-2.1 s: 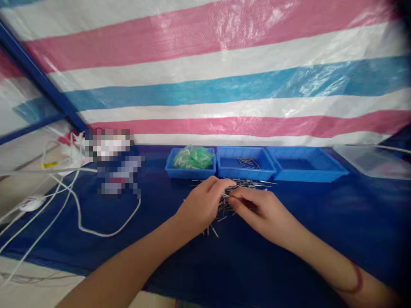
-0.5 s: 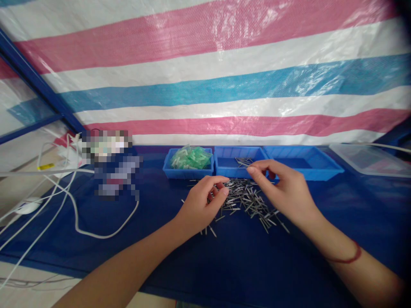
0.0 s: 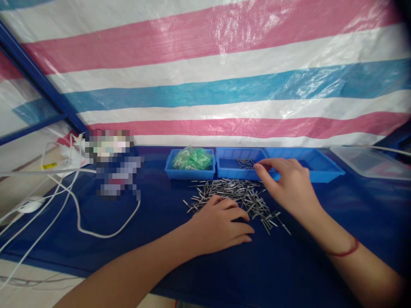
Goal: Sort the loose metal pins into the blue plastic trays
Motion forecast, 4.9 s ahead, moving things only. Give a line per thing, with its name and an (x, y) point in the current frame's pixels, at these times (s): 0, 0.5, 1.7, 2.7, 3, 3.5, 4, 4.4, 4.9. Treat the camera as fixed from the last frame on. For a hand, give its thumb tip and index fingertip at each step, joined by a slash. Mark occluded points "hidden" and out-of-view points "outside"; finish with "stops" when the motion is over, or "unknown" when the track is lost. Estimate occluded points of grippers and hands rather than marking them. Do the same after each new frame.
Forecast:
metal pin: hidden hidden hidden hidden (233, 195) (232, 195) (232, 187) (253, 161) hidden
left hand: (253, 242)/(255, 235) (244, 225)/(246, 216) (232, 210)/(237, 207) (220, 187)/(229, 184) (227, 199)/(236, 196) (239, 203)/(238, 209) (230, 192)/(229, 190) (228, 193)/(232, 187) (219, 209)/(222, 210)
right hand: (258, 168)/(257, 167) (253, 174)/(250, 175) (242, 184)/(240, 188) (233, 220)/(237, 223) (238, 197)/(244, 204) (235, 197)/(242, 202) (240, 190)/(233, 190) (259, 167)/(257, 166) (244, 185)/(240, 188)

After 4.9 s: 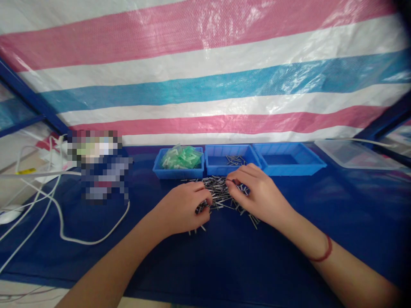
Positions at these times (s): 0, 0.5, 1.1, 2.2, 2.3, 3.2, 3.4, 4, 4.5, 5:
left hand: (206, 209)/(210, 208) (214, 206)/(210, 206) (211, 201)/(207, 202) (215, 207)/(211, 204) (215, 208)/(212, 204) (216, 189)/(217, 186) (214, 188)/(217, 185) (207, 186)/(213, 184) (211, 224)/(205, 218) (213, 191)/(213, 195)
right hand: (230, 183)/(226, 186) (219, 199)/(217, 204) (218, 205)/(216, 206) (219, 204)/(219, 206) (220, 204)/(218, 205) (218, 191)/(218, 198) (219, 191)/(221, 193) (239, 161)/(243, 160) (229, 182)/(224, 175) (219, 193)/(216, 194)

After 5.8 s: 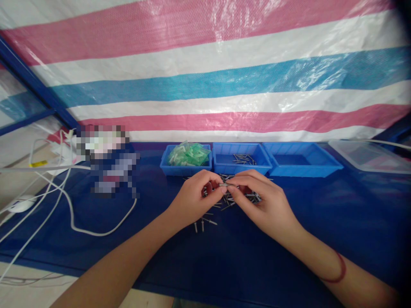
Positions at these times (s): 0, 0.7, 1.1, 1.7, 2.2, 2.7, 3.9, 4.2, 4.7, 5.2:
metal pin: hidden hidden hidden (226, 185) (226, 183) (227, 184) (224, 187) (229, 185) (228, 189) (229, 175)
left hand: (226, 189)/(223, 191) (219, 207)/(218, 206) (220, 204)/(218, 204) (225, 193)/(223, 195) (225, 187)/(223, 179) (224, 186)/(225, 184) (222, 187)/(224, 189) (229, 190)/(231, 191) (233, 195)/(229, 197) (227, 188)/(225, 187)
right hand: (233, 190)/(226, 187) (245, 170)/(242, 164) (233, 187)/(228, 181) (230, 191)/(224, 192) (228, 191)/(225, 198) (226, 191)/(225, 193) (228, 196)/(226, 192) (234, 190)/(231, 191) (232, 191)/(232, 195) (238, 181)/(232, 181)

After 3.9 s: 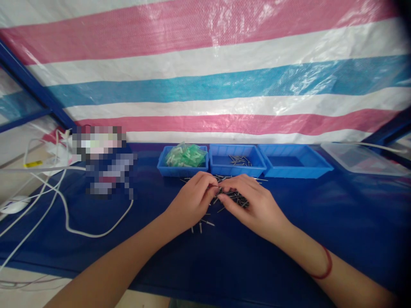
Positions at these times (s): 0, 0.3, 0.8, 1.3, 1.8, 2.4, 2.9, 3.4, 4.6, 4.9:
metal pin: (219, 188) (224, 186) (223, 190) (224, 176) hidden hidden hidden hidden hidden hidden
metal pin: hidden hidden hidden hidden hidden hidden hidden (232, 198) (240, 156) hidden
left hand: (217, 188)/(219, 190) (224, 191)/(226, 192) (228, 196)/(224, 197) (222, 189)/(221, 188) (221, 194)/(222, 195) (222, 195)/(223, 197) (227, 207)/(227, 208) (229, 203)/(231, 196) (232, 203)/(231, 192) (246, 224)/(249, 216)
right hand: (223, 196)/(221, 193) (228, 191)/(226, 191) (227, 192)/(227, 196) (232, 182)/(227, 182) (242, 170)/(240, 171) (258, 211)/(254, 215) (245, 204)/(250, 209) (237, 199)/(238, 203) (244, 165)/(242, 162) (252, 161)/(248, 162)

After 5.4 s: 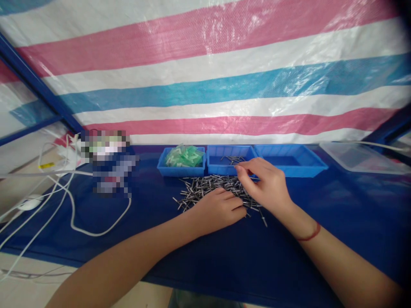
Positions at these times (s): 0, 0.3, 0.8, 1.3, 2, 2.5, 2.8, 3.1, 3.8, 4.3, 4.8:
metal pin: hidden hidden hidden (222, 177) (225, 176) (228, 158) hidden hidden hidden hidden hidden
metal pin: hidden hidden hidden hidden hidden hidden hidden hidden (221, 176) (221, 176) (236, 161)
left hand: (242, 211)/(240, 214) (241, 209)/(237, 211) (234, 201)/(233, 197) (221, 179)/(220, 181) (224, 182)/(222, 182) (222, 180)/(221, 177) (236, 218)/(226, 205) (233, 211)/(228, 208) (220, 177)/(217, 171) (219, 177)/(220, 175) (223, 185)/(225, 176)
right hand: (239, 171)/(235, 174) (235, 177)/(232, 181) (232, 180)/(229, 185) (223, 182)/(221, 180) (229, 178)/(226, 178) (233, 165)/(231, 164) (235, 166)/(235, 161) (231, 176)/(227, 175) (221, 181)/(221, 182) (220, 182)/(218, 185) (241, 163)/(240, 168)

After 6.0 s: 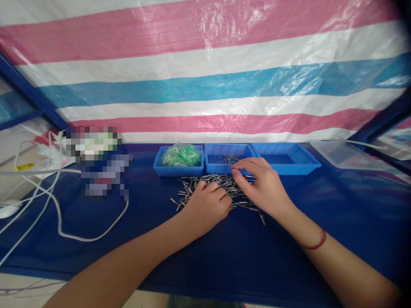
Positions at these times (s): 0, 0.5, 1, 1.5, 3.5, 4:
metal pin: hidden hidden hidden hidden (227, 201) (228, 175)
left hand: (230, 207)/(224, 205) (224, 187)/(222, 189) (223, 180)/(219, 175) (222, 179)/(219, 172) (232, 265)/(247, 266) (226, 182)/(227, 177)
right hand: (236, 172)/(232, 172) (230, 176)/(227, 180) (224, 179)/(223, 181) (221, 183)/(223, 183) (235, 201)/(236, 205) (231, 179)/(227, 183)

